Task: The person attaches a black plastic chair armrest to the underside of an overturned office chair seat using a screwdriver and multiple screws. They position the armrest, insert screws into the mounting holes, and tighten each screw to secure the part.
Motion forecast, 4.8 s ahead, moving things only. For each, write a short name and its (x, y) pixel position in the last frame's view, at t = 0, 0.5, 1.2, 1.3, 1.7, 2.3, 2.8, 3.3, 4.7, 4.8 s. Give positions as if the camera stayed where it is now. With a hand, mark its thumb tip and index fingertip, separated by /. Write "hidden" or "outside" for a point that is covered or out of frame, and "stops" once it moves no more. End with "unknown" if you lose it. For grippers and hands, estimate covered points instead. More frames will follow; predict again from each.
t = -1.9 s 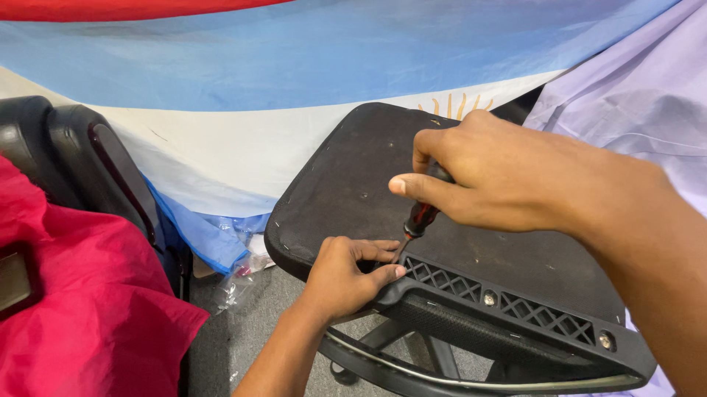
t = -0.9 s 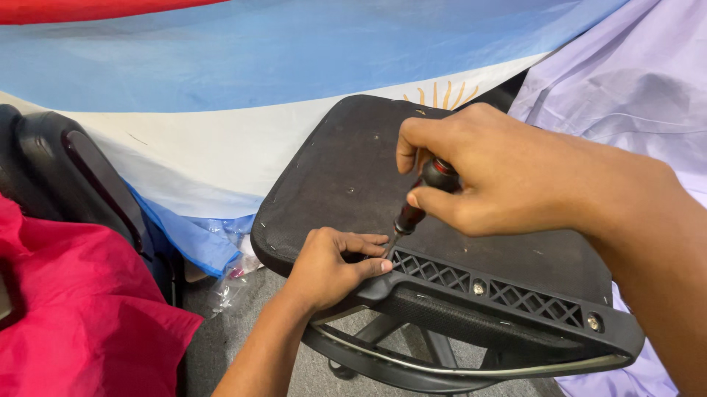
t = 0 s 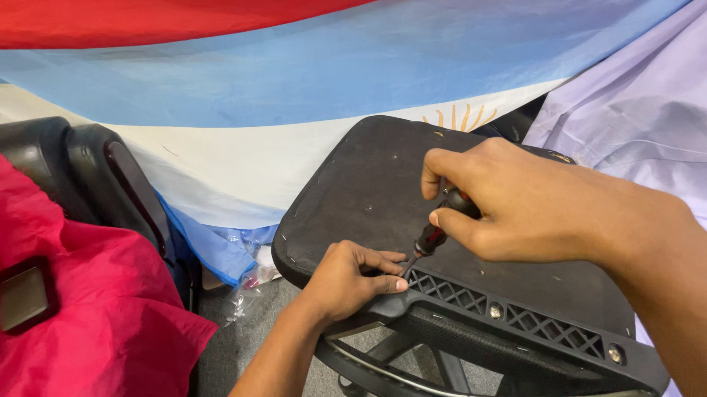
black and red screwdriver: (435, 232) (432, 228) (434, 225) (434, 224) (428, 221) (425, 219) (422, 223) (426, 230) stops
right hand: (426, 215)/(433, 201) (430, 219)/(447, 200) (437, 200)/(454, 201) (426, 201)/(436, 193) (419, 209)/(424, 195) (411, 206)/(424, 191) (410, 208)/(430, 197) (420, 212)/(439, 193) (418, 217)/(431, 209) (433, 208)/(450, 203)

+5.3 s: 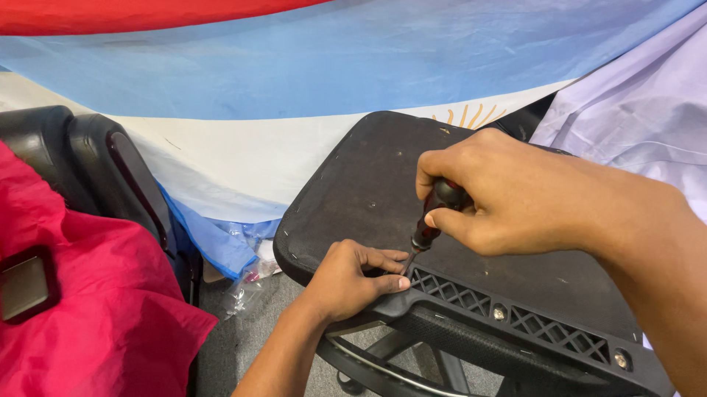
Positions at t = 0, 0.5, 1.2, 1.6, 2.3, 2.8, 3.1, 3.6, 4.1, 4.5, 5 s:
right hand: (427, 217)/(429, 208) (435, 213)/(452, 208) (448, 212)/(470, 214) (432, 212)/(453, 209) (432, 207)/(460, 207) (417, 225)/(428, 201) (429, 228)/(447, 209) (422, 209)/(432, 196) (428, 202)/(436, 196) (416, 209)/(426, 193) (430, 212)/(455, 212)

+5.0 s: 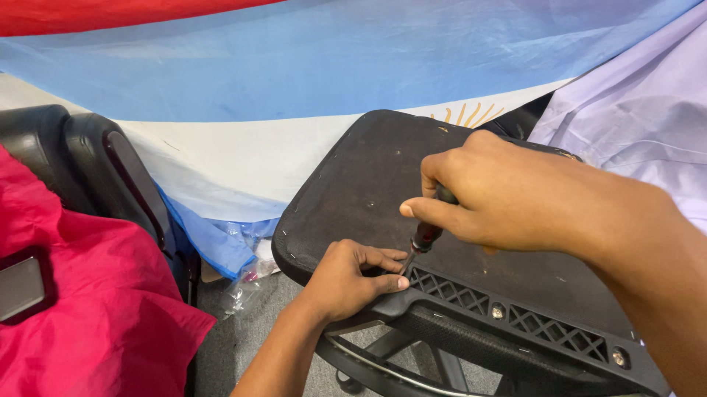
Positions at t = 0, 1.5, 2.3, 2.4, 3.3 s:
right hand: (429, 211)/(454, 211) (419, 210)/(438, 198) (400, 214)/(420, 196) (402, 212)/(422, 205) (420, 219)/(434, 205)

